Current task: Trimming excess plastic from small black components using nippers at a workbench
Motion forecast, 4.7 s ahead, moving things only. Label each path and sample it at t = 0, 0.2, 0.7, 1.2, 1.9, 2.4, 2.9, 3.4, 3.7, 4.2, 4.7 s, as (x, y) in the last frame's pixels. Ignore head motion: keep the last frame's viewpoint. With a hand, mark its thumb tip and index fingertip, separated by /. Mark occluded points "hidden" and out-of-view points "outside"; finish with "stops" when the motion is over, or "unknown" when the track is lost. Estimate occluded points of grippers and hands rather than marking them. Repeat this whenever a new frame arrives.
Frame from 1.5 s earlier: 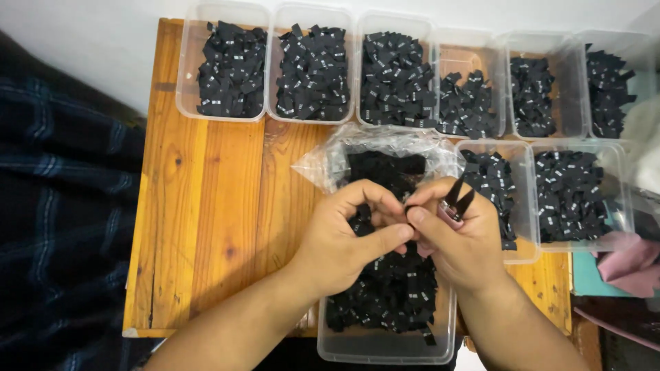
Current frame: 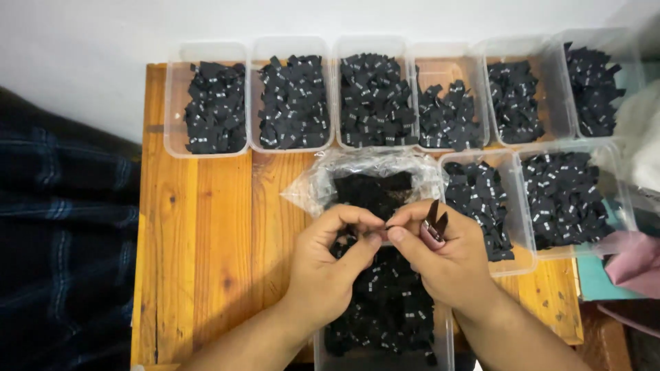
pink-handled nippers: (433, 230) (432, 239) (433, 232) (434, 230) (412, 229) (408, 237) (406, 244) (406, 242) (406, 242) (421, 228) (433, 223)
small black label: (386, 228) (374, 227) (377, 226) (376, 232) (364, 215) (364, 219) (366, 220) (367, 220) (367, 219) (379, 222) (380, 228)
bunch of black labels: (343, 242) (338, 243) (325, 246) (337, 249) (328, 238) (324, 238) (323, 239) (324, 239) (324, 238) (331, 246) (329, 244)
left hand: (377, 234)/(380, 226) (354, 219)/(376, 218) (368, 233)/(366, 226) (385, 239)/(383, 227) (362, 221)/(367, 207) (352, 218)/(360, 215) (355, 221)/(360, 214) (357, 221)/(362, 215) (357, 221)/(362, 215) (365, 226)/(378, 212) (361, 229)/(375, 219)
right hand: (394, 229)/(392, 226) (392, 231)/(390, 226) (398, 231)/(392, 222) (394, 231)/(393, 227) (424, 232)/(385, 208) (383, 235)/(372, 228) (380, 236)/(370, 227) (379, 236)/(371, 226) (380, 235)/(372, 228) (392, 230)/(389, 217) (402, 219)/(401, 222)

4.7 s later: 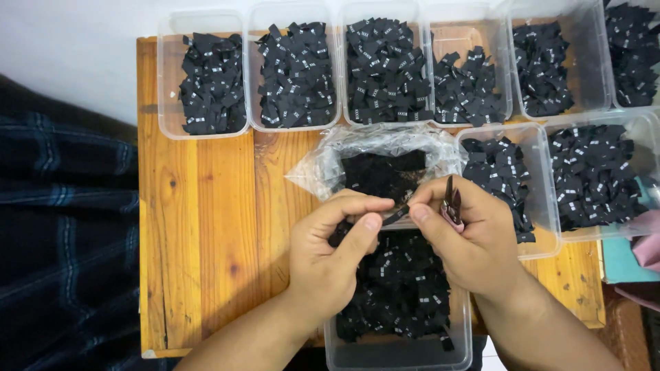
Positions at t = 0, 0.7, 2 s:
pink-handled nippers: (452, 209) (468, 213) (419, 256)
small black label: (395, 214) (253, 140) hidden
bunch of black labels: (340, 233) hidden (368, 262)
left hand: (375, 217)/(390, 205) (281, 115)/(285, 105) (371, 218)/(403, 181)
right hand: (417, 205)/(416, 208) (441, 213)/(420, 191) (382, 247)/(374, 243)

